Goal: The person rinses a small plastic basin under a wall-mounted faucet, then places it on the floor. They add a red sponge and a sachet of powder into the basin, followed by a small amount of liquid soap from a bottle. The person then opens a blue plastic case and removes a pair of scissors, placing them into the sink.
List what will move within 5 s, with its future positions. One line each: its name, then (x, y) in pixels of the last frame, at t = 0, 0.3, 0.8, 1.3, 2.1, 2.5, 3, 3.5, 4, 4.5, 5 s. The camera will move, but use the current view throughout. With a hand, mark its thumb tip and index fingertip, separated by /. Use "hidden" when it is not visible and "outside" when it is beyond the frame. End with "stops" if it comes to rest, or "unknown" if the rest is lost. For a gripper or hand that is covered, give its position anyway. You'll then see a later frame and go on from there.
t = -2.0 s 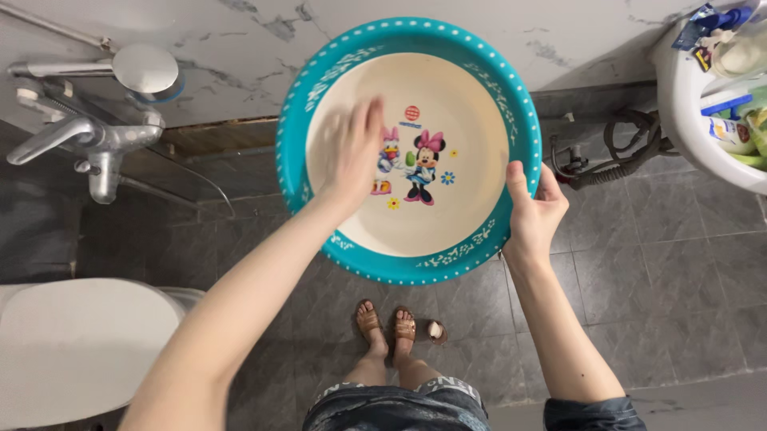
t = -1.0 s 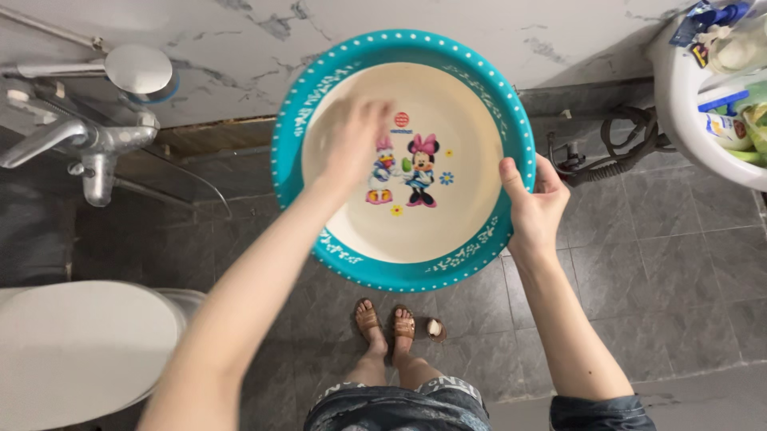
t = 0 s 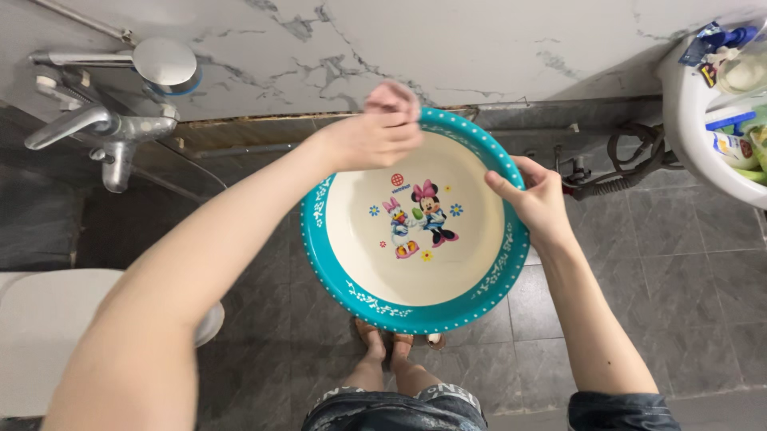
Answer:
teal and cream plastic basin: (415, 220) (436, 197) (414, 193) (418, 182) (422, 183) (409, 177) (412, 167) (414, 161) (413, 170) (397, 176) (409, 176)
small pink cloth: (393, 102) (332, 174) (464, 239) (345, 199) (360, 229) (406, 222) (361, 191) (376, 221) (323, 189) (447, 240) (396, 254)
left hand: (391, 147)/(398, 141) (353, 207)/(353, 213) (463, 256)/(462, 254) (360, 238)/(379, 237) (400, 259)/(411, 253) (405, 214)/(421, 189) (368, 209)/(361, 193) (378, 226)/(389, 226) (346, 214)/(354, 204) (444, 242)/(453, 233) (409, 262)/(406, 253)
right hand: (487, 175)/(489, 162) (513, 167)/(516, 158) (491, 184)/(492, 183) (493, 202)/(501, 191) (488, 173)/(501, 171) (482, 173)/(484, 175) (491, 164)/(492, 166) (492, 162)/(495, 167) (487, 166)/(490, 172) (471, 171)/(478, 182) (487, 178)/(489, 184)

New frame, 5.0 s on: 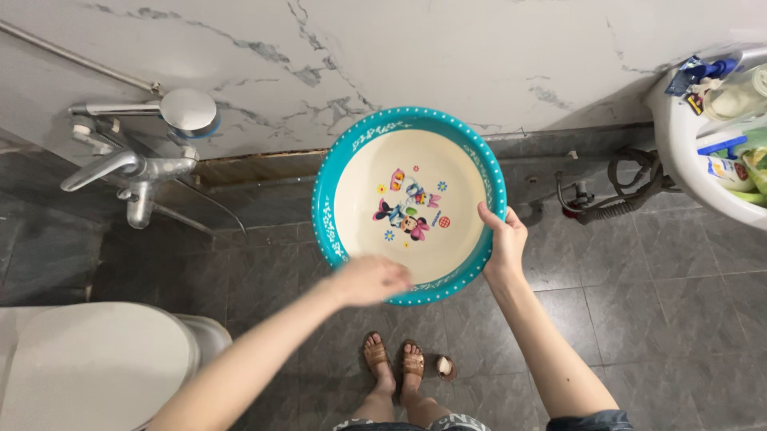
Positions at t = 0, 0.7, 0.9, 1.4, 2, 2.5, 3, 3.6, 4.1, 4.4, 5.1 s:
teal and cream plastic basin: (409, 205) (416, 226) (428, 214) (412, 199) (435, 221) (540, 246) (634, 244) (576, 290) (567, 286) (563, 285) (491, 256)
small pink cloth: (398, 280) hidden hidden hidden hidden hidden (634, 212) (707, 246) (727, 145) (684, 170) (705, 179)
left hand: (411, 287)/(408, 279) (371, 300)/(390, 295) (372, 292)/(388, 279) (465, 254)/(477, 237) (486, 266)/(497, 263) (470, 278)/(479, 266) (579, 225)/(584, 224) (638, 238)/(640, 238) (687, 143)/(690, 137) (656, 157)/(652, 146) (413, 236)/(399, 206)
right hand: (483, 205)/(486, 210) (489, 216)/(488, 211) (499, 206)/(498, 195) (476, 196)/(481, 207) (500, 233)/(503, 242) (625, 286)/(622, 284) (744, 289)/(732, 287) (647, 297)/(646, 307) (635, 290)/(637, 304) (633, 290)/(634, 302) (572, 234)/(567, 233)

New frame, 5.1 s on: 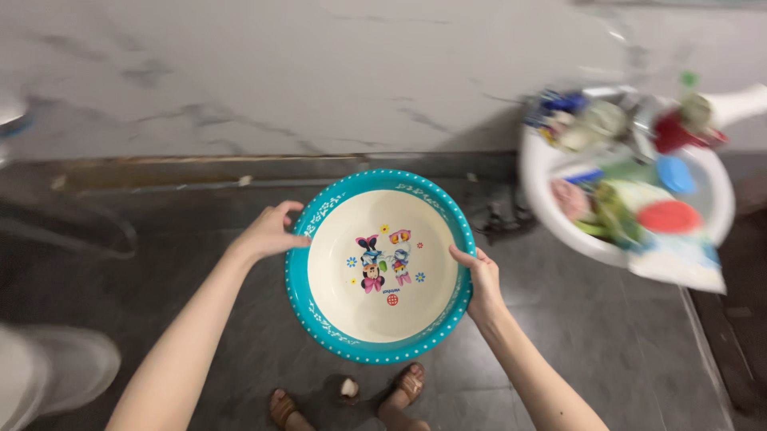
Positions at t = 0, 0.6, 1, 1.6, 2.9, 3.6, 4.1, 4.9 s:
teal and cream plastic basin: (380, 266) (263, 355) (195, 371) (134, 365) (100, 333) (117, 330) (128, 328) (143, 330)
chrome faucet lever: (18, 215) (18, 215) (18, 215) (18, 215) (20, 207) (50, 196) stops
left hand: (306, 243)/(297, 210) (199, 413)/(208, 400) outside outside (53, 413)/(68, 408) (75, 406)/(90, 398) (98, 405)/(112, 397) (124, 406)/(135, 399)
right hand: (453, 247)/(451, 246) (308, 294)/(317, 290) (231, 259)/(232, 253) (128, 247)/(132, 243) (19, 225)/(7, 212) (92, 237)/(85, 225) (106, 261)/(89, 235) (122, 287)/(147, 282)

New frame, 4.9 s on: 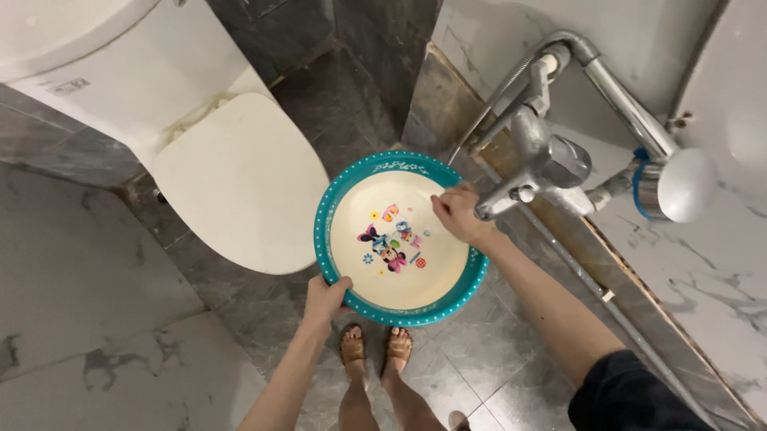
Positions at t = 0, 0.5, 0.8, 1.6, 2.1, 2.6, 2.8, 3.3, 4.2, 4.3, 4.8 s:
teal and cream plastic basin: (401, 238) (400, 233) (397, 230) (397, 240) (388, 231) (394, 224) (397, 224) (404, 227) (421, 233) (420, 236) (410, 217)
left hand: (348, 281)/(350, 278) (347, 279)/(348, 274) (345, 275)/(346, 271) (436, 197)/(436, 184) (458, 158)/(458, 169) (453, 165)/(459, 185) (451, 164)/(450, 186) (350, 182)/(352, 140) (347, 208)/(339, 182) (347, 206)/(339, 184) (349, 202)/(347, 194)
right hand: (432, 201)/(444, 211) (439, 192)/(451, 209) (456, 227)/(458, 207) (463, 254)/(461, 252) (462, 252)/(461, 256) (466, 249)/(464, 250) (468, 248)/(465, 249) (473, 250)/(469, 247) (492, 235)/(493, 230) (491, 237)/(491, 233) (472, 204)/(486, 190)

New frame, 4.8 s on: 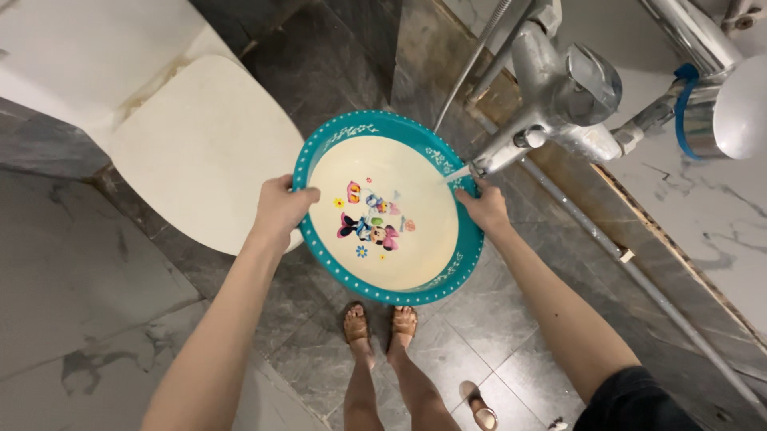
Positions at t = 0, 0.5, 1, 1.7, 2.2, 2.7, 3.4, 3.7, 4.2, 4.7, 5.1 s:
teal and cream plastic basin: (388, 208) (391, 243) (367, 254) (375, 245) (363, 242) (365, 224) (411, 239) (415, 241) (413, 214) (390, 216) (376, 222)
chrome faucet lever: (588, 83) (588, 83) (539, 136) (542, 111) (542, 111) (542, 111) hidden hidden hidden hidden hidden
left hand: (314, 195)/(314, 185) (314, 262)/(317, 251) (309, 305)/(309, 303) (314, 303)/(315, 298) (294, 283)/(297, 273) (310, 249)/(312, 247) (365, 251)/(361, 245) (376, 260)/(374, 253) (379, 258)/(383, 255) (396, 237)/(399, 230) (406, 190)/(409, 192)
right hand: (458, 193)/(474, 177) (460, 195)/(469, 187) (551, 208)/(560, 177) (548, 247)/(559, 233) (449, 261)/(466, 229) (434, 246)/(447, 231) (459, 249)/(463, 246) (454, 238)/(460, 236) (417, 206)/(429, 203) (409, 213)/(415, 208) (415, 205)/(419, 218)

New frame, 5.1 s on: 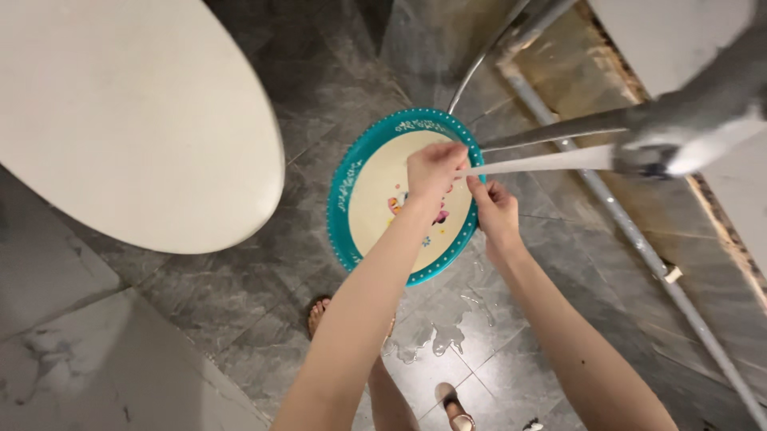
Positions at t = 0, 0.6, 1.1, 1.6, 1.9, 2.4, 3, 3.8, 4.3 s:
teal and cream plastic basin: (405, 198) (412, 163) (412, 152) (397, 145) (420, 160) (400, 155) (396, 153) (416, 190) (399, 165)
left hand: (462, 150)/(463, 153) (416, 107)/(419, 116) (378, 116)/(396, 134) (351, 109)/(380, 115) (395, 143)/(397, 177) (384, 162)/(386, 185) (403, 140)/(384, 91) (374, 105)/(368, 74) (424, 148)/(435, 129)
right hand: (473, 177)/(475, 198) (419, 178)/(412, 176) (391, 102)/(390, 67) (384, 186)/(381, 143) (410, 84)/(406, 63) (393, 126)/(400, 87) (418, 154)/(425, 153) (471, 210)/(472, 225) (453, 155)/(423, 157)

